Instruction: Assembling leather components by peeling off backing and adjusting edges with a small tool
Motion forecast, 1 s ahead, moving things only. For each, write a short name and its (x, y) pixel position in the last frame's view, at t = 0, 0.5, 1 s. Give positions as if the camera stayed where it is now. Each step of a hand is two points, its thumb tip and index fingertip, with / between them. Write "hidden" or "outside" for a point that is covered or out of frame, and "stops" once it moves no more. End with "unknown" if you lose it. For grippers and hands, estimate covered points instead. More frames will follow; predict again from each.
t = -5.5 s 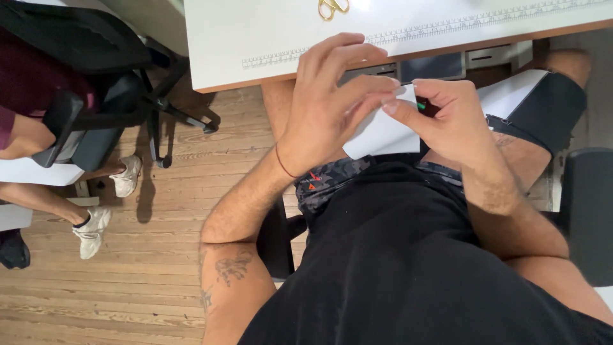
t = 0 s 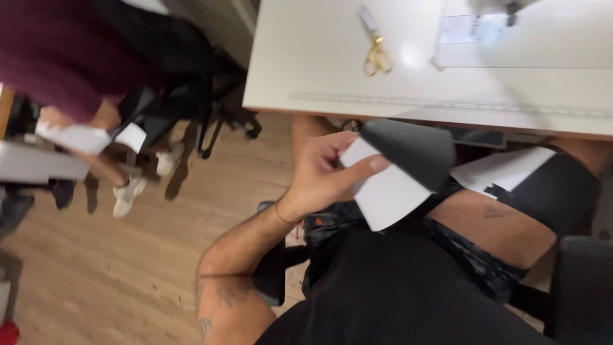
black leather piece with white backing: (400, 171) (331, 244) (281, 232)
small green-handled tool: hidden (479, 63) (315, 191)
left hand: (385, 157)/(375, 156) (312, 232)/(319, 227) (266, 230)/(261, 229)

